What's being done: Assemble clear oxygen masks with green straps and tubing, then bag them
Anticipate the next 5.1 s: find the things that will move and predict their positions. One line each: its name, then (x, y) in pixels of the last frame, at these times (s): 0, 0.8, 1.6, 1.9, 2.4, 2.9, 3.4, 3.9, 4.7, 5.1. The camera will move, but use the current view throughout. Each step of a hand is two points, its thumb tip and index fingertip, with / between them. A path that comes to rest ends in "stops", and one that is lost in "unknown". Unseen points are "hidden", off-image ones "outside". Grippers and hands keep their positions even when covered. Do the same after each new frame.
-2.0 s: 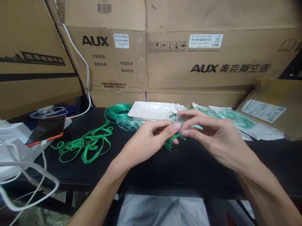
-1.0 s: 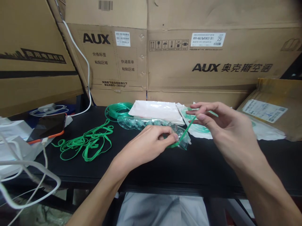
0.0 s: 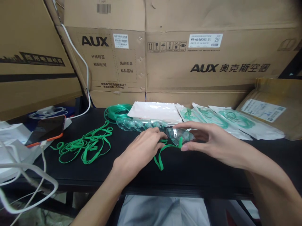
clear oxygen mask: (180, 136) (188, 123) (187, 123) (184, 123) (182, 130) (185, 133) (187, 135) (178, 138) (168, 135) (172, 140)
green elastic strap: (164, 151) (166, 137) (165, 139) (164, 139) (164, 139) (163, 139) (169, 140) (168, 135) (170, 127) (173, 132)
left hand: (163, 144)/(166, 141) (172, 124)/(171, 127) (171, 124)/(171, 126) (173, 125)/(172, 127) (173, 125)/(173, 126) (169, 120)/(168, 124) (170, 127)/(165, 138) (187, 133)/(184, 128) (171, 129)/(175, 125) (173, 132)/(173, 134)
right hand: (178, 147)/(171, 127) (189, 138)/(189, 117) (186, 137)/(190, 118) (183, 138)/(188, 119) (184, 121)/(179, 122) (183, 122)/(183, 126) (188, 122)/(189, 125) (184, 125)/(180, 131) (205, 112)/(206, 114) (196, 118)/(195, 120)

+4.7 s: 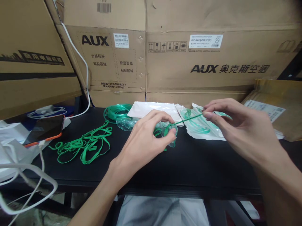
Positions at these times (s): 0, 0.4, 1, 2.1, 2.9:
clear oxygen mask: (168, 135) (172, 141) (177, 122) (182, 145) (181, 145)
green elastic strap: (171, 127) (173, 132) (170, 123) (164, 153) (166, 153)
left hand: (171, 130)/(175, 126) (174, 133)/(173, 134) (175, 120)/(174, 119) (119, 99)/(119, 103) (109, 99)/(104, 96)
right hand: (206, 112)/(206, 114) (197, 118)/(196, 120) (176, 126)/(174, 122) (184, 147)/(178, 137) (182, 148)/(175, 137)

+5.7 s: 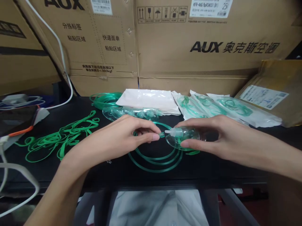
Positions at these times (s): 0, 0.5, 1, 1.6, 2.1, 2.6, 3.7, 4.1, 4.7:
clear oxygen mask: (182, 136) (182, 138) (182, 137) (177, 135) (176, 135) (179, 135) (178, 124) (177, 123) (178, 127)
left hand: (160, 138)/(160, 138) (163, 136)/(163, 137) (165, 136)/(164, 137) (164, 129)/(165, 135) (163, 128)/(165, 130) (160, 125)/(164, 129) (168, 130)/(161, 144) (166, 126)/(164, 138) (159, 125)/(163, 135)
right hand: (178, 144)/(174, 129) (179, 146)/(174, 130) (177, 146)/(174, 130) (175, 140)/(180, 141) (173, 132)/(186, 145) (176, 135)/(188, 147) (180, 129)/(170, 116) (180, 125)/(170, 115) (179, 129)/(173, 130)

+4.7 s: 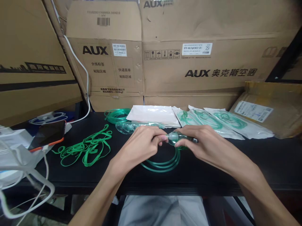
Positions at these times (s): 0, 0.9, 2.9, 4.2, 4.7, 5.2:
clear oxygen mask: (178, 138) (178, 143) (184, 155) hidden hidden (210, 149)
green elastic strap: hidden (186, 154) (181, 146) hidden hidden (195, 148)
coil of green tubing: (159, 154) (162, 157) (162, 157) hidden hidden (223, 167)
left hand: (162, 136)/(166, 145) (168, 135)/(169, 139) (186, 185)/(168, 165) unknown
right hand: (178, 140)/(174, 141) (175, 141)/(180, 147) unknown

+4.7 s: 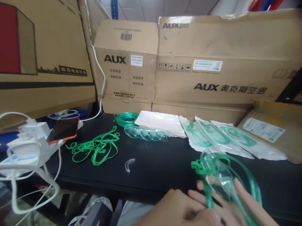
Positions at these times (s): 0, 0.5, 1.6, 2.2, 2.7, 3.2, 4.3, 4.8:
clear oxygen mask: hidden (218, 163) hidden hidden (206, 187) (208, 186) (211, 184) (207, 183)
green elastic strap: hidden (203, 160) hidden hidden (193, 187) (197, 184) (200, 188) (197, 189)
coil of green tubing: hidden (233, 184) hidden hidden (220, 193) (227, 190) (235, 197) (231, 189)
white plastic packaging bag: (160, 123) (159, 121) (175, 112) (173, 146) (174, 145) (163, 145) (158, 143) (156, 147)

